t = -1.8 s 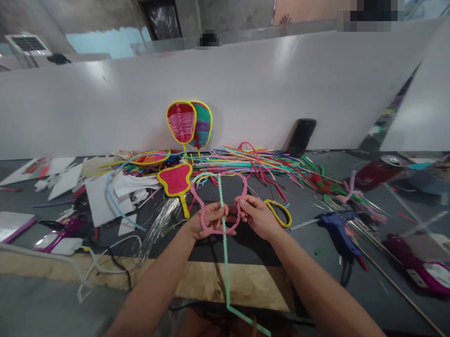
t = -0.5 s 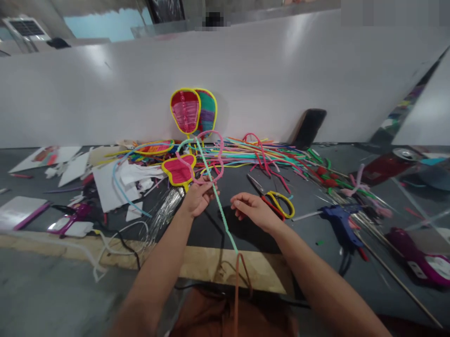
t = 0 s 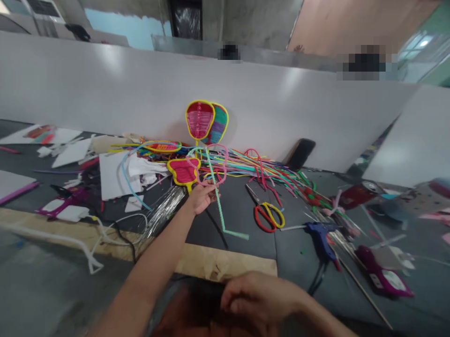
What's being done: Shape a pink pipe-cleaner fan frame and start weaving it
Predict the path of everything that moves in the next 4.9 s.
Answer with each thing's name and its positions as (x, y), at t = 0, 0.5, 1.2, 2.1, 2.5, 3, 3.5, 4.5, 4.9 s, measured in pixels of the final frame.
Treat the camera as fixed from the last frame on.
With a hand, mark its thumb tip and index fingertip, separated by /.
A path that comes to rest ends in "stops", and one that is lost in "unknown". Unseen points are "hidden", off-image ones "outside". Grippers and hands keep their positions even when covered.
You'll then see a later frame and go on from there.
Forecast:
pink pipe-cleaner fan frame with mint green stem: (212, 172) (225, 178) (236, 187) (241, 189) (242, 190) (236, 185) (237, 186) (235, 185) (238, 189)
left hand: (218, 186)/(215, 183) (229, 194)/(226, 193) (240, 204)/(236, 202) (243, 210)/(238, 209) (243, 210)/(239, 210) (241, 204)/(237, 203) (242, 204)/(238, 201) (239, 206)/(237, 204) (241, 210)/(238, 209)
right hand: (233, 310)/(219, 315) (252, 211)/(250, 208) (239, 199)/(241, 202) (258, 190)/(254, 190) (259, 189)/(258, 191) (249, 195)/(248, 197) (244, 200)/(243, 199) (253, 192)/(251, 191) (251, 191)/(253, 193)

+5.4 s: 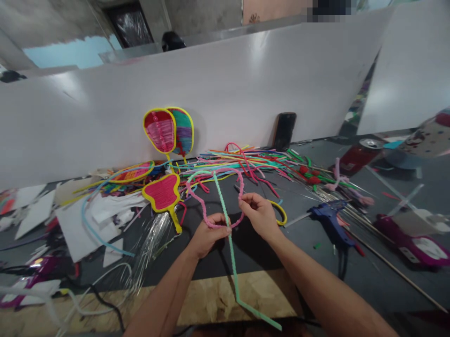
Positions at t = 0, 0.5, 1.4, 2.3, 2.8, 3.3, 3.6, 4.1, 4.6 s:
left hand: (234, 229)/(231, 226) (232, 228)/(230, 225) (209, 209)/(210, 209) (209, 209)/(207, 209) (203, 206)/(201, 208) (203, 207)/(202, 210) (205, 207)/(203, 209) (199, 209)/(199, 211) (222, 229)/(224, 220)
right hand: (239, 201)/(240, 201) (239, 201)/(239, 198) (226, 218)/(227, 219) (225, 219)/(226, 221) (231, 211)/(227, 210) (237, 205)/(234, 204) (236, 206)/(232, 203) stops

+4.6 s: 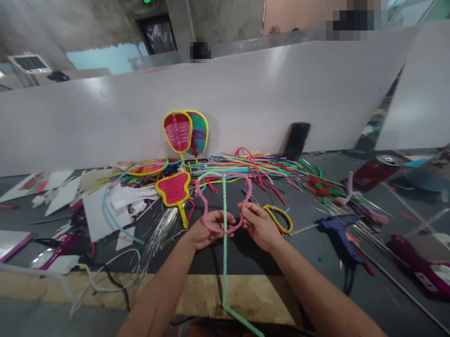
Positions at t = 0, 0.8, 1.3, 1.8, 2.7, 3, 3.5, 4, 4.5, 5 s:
pink pipe-cleaner fan frame with mint green stem: (225, 206) (222, 199) (222, 200) (226, 197) (227, 197) (229, 198) (231, 196) (236, 190) (235, 192) (223, 197)
left hand: (228, 227)/(231, 219) (232, 223)/(227, 219) (233, 222)/(229, 219) (232, 219)/(228, 218) (233, 217)/(228, 217) (231, 214)/(229, 215) (231, 213)/(229, 215) (228, 210)/(230, 214) (227, 208)/(229, 213) (233, 215)/(237, 208)
right hand: (243, 209)/(240, 206) (233, 220)/(235, 219) (233, 218)/(236, 218) (234, 217)/(236, 217) (235, 217)/(235, 216) (235, 215)/(238, 217) (235, 216)/(238, 216) (235, 214)/(238, 214) (236, 214)/(238, 214) (233, 217)/(232, 218)

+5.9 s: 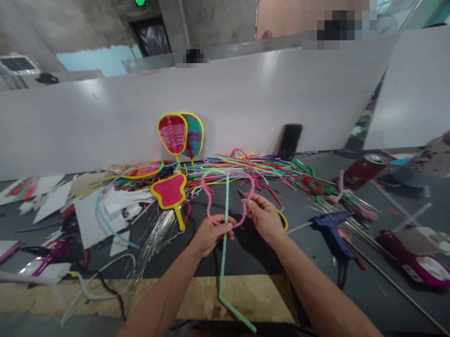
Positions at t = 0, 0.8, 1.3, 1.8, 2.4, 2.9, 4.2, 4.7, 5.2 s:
pink pipe-cleaner fan frame with mint green stem: (227, 202) (220, 200) (222, 199) (225, 201) (226, 206) (212, 234) (216, 237) stops
left hand: (234, 224)/(235, 222) (231, 220)/(231, 218) (231, 219)/(229, 217) (234, 221)/(229, 221) (222, 215)/(220, 204) (207, 203)/(212, 193) (219, 203)/(221, 205) stops
right hand: (248, 201)/(247, 196) (242, 205)/(240, 207) (236, 214)/(236, 212) (242, 204)/(238, 203) (240, 205)/(237, 206) (227, 227)/(225, 233) (226, 216)/(227, 209) (220, 215)/(224, 215) (223, 228)/(225, 225)

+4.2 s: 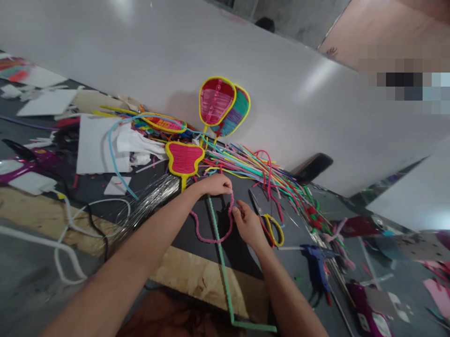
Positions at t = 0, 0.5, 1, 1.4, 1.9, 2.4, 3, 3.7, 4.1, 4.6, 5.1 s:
pink pipe-cleaner fan frame with mint green stem: (214, 221) (214, 219) (215, 218) (214, 218) (213, 219) (214, 219) (216, 222) (226, 217) stops
left hand: (230, 192)/(229, 193) (229, 190)/(228, 192) (229, 189)/(227, 192) (228, 190)/(227, 192) (229, 191)/(228, 192) (212, 192)/(213, 187) (215, 193)/(218, 192) (223, 237)/(225, 233) (208, 222)/(202, 210) (212, 221)/(211, 212) (214, 207)/(203, 210)
right hand: (234, 207)/(234, 200) (226, 203)/(227, 204) (226, 217)/(226, 213) (229, 216)/(223, 213) (229, 216)/(224, 214) (229, 216)/(227, 213) (240, 216)/(237, 215) (244, 214)/(241, 216) (241, 216)/(240, 218) (239, 217)/(239, 215) (243, 214)/(240, 217)

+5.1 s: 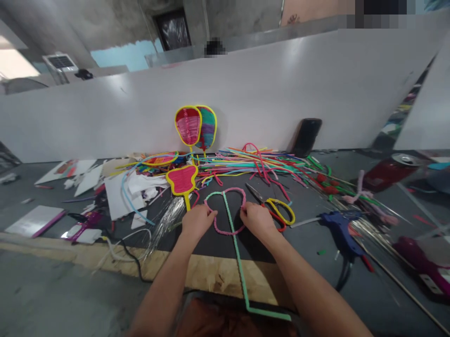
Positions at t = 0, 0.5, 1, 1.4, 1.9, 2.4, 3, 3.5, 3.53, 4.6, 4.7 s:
pink pipe-cleaner fan frame with mint green stem: (229, 214) (227, 198) (230, 196) (234, 201) (237, 207) (239, 209) (239, 210) (238, 211) (238, 211) (246, 194) (238, 189)
left hand: (215, 211)/(208, 217) (212, 198)/(212, 198) (215, 192)/(215, 191) (216, 193)/(216, 193) (217, 193)/(220, 198) (225, 199)/(228, 203) (227, 200)/(228, 203) (228, 204)/(226, 200) (228, 205)/(226, 201) (244, 224)/(251, 215) (240, 217)/(246, 208)
right hand: (244, 209)/(245, 212) (242, 199)/(246, 192) (243, 196)/(242, 190) (235, 203)/(241, 191) (255, 188)/(261, 181) (226, 212)/(225, 211) (236, 204)/(233, 208) (257, 191)/(256, 187) (258, 191)/(257, 186) (280, 174)/(273, 173) (272, 178)/(265, 177)

